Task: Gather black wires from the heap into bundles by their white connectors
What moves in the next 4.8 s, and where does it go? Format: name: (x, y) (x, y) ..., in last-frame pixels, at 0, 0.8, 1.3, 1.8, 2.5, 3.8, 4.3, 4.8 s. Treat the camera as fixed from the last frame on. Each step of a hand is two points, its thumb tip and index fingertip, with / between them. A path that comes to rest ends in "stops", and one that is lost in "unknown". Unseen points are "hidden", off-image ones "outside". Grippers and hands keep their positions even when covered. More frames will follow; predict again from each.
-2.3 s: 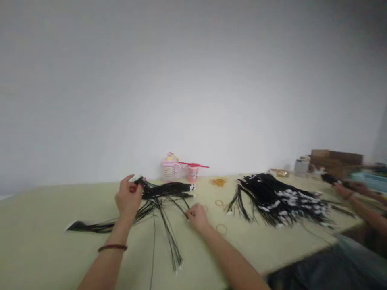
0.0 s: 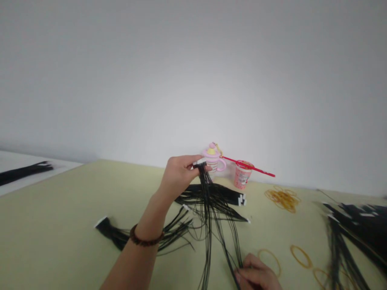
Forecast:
black wire harness with white connectors: (209, 201) (194, 192) (191, 191) (192, 191) (196, 189) (194, 185) (189, 194) (194, 182)
left hand: (209, 170)/(208, 163) (195, 163)/(191, 160) (194, 163)/(191, 155) (191, 155)/(184, 152) (196, 156)/(187, 151) (197, 156)/(179, 162) (190, 158)/(179, 179) unknown

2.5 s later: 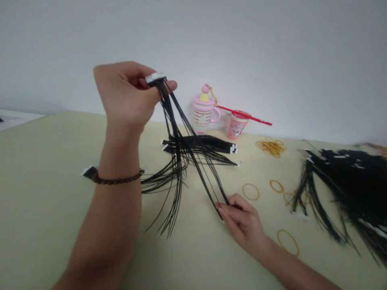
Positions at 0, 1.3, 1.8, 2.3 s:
black wire harness with white connectors: (180, 133) (178, 128) (174, 138) (181, 129)
left hand: (176, 85)/(164, 79) (178, 87)/(152, 95) (169, 91)/(158, 122) unknown
right hand: (223, 213)/(216, 214) (219, 202)/(214, 204) (221, 213)/(214, 211) (219, 211)/(211, 210)

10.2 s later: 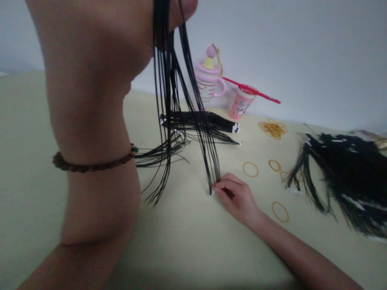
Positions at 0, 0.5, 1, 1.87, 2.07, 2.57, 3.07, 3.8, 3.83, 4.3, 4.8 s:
black wire harness with white connectors: (178, 85) (193, 94) (166, 96) (172, 86) (171, 85) (170, 87) (168, 86) (183, 92) (182, 93) (194, 107) (230, 131)
right hand: (218, 189)/(213, 192) (216, 190)/(210, 194) (224, 181)/(230, 168) (247, 177)/(254, 167) (252, 175)/(260, 165) (252, 178)/(252, 172) (239, 178)/(237, 173) (254, 159)/(255, 156) (253, 163)/(253, 160) (240, 157)/(230, 148) (226, 89)/(219, 104)

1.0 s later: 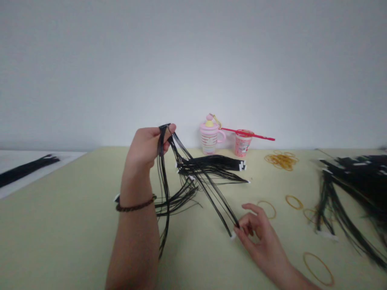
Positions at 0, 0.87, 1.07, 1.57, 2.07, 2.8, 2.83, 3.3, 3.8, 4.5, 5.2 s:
black wire harness with white connectors: (180, 160) (183, 156) (183, 155) (182, 157) (182, 154) (192, 151) (191, 151) (197, 168) (221, 182) (208, 181) (199, 169)
left hand: (176, 126)/(168, 143) (174, 119)/(170, 118) (174, 122)/(169, 117) (172, 125)/(169, 122) (178, 124)/(174, 126) (177, 126)/(189, 141) (178, 126)/(190, 141) (190, 116)/(215, 130) (202, 124)/(245, 147) (222, 130)/(236, 140) (205, 124)/(212, 113)
right hand: (238, 225)/(240, 209) (256, 218)/(261, 206) (260, 216)/(265, 204) (260, 220)/(259, 212) (250, 220)/(249, 215) (264, 197)/(265, 193) (263, 202)/(263, 197) (237, 199)/(230, 191) (210, 162)/(210, 166) (214, 161)/(212, 168) (206, 180)/(210, 187)

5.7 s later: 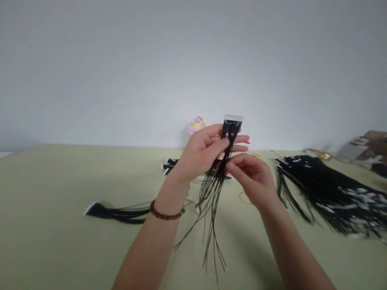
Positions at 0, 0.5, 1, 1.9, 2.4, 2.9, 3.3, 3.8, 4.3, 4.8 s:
black wire harness with white connectors: (220, 172) (220, 174) (238, 187) (236, 200) (238, 207) (226, 219) (231, 223) (232, 235) (237, 236) (278, 225)
left hand: (237, 138)/(244, 130) (247, 144)/(254, 138) (267, 151)/(272, 138) (230, 151)/(231, 146) (231, 155)/(232, 150) (226, 176)/(212, 157) (225, 178)/(223, 172) (217, 192)/(217, 188) (216, 199)/(216, 193) (266, 181)/(260, 153)
right hand: (226, 167)/(227, 169) (230, 166)/(228, 160) (240, 186)/(227, 183) (238, 231)/(234, 236) (240, 245)/(240, 243) (243, 256)/(234, 230) (248, 269)/(237, 243) (254, 279)/(240, 251) outside/(261, 270) (299, 268)/(286, 232)

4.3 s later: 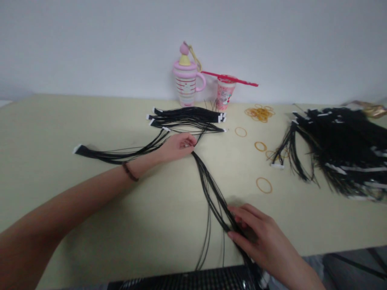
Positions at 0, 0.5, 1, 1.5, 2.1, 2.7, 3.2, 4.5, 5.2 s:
black wire harness with white connectors: (209, 184) (235, 175) hidden hidden (267, 193) (234, 194) (267, 203) (195, 130) (202, 150)
left hand: (194, 150)/(197, 145) (226, 115)/(231, 67) unknown
right hand: (234, 231)/(225, 211) (255, 217)/(255, 185) unknown

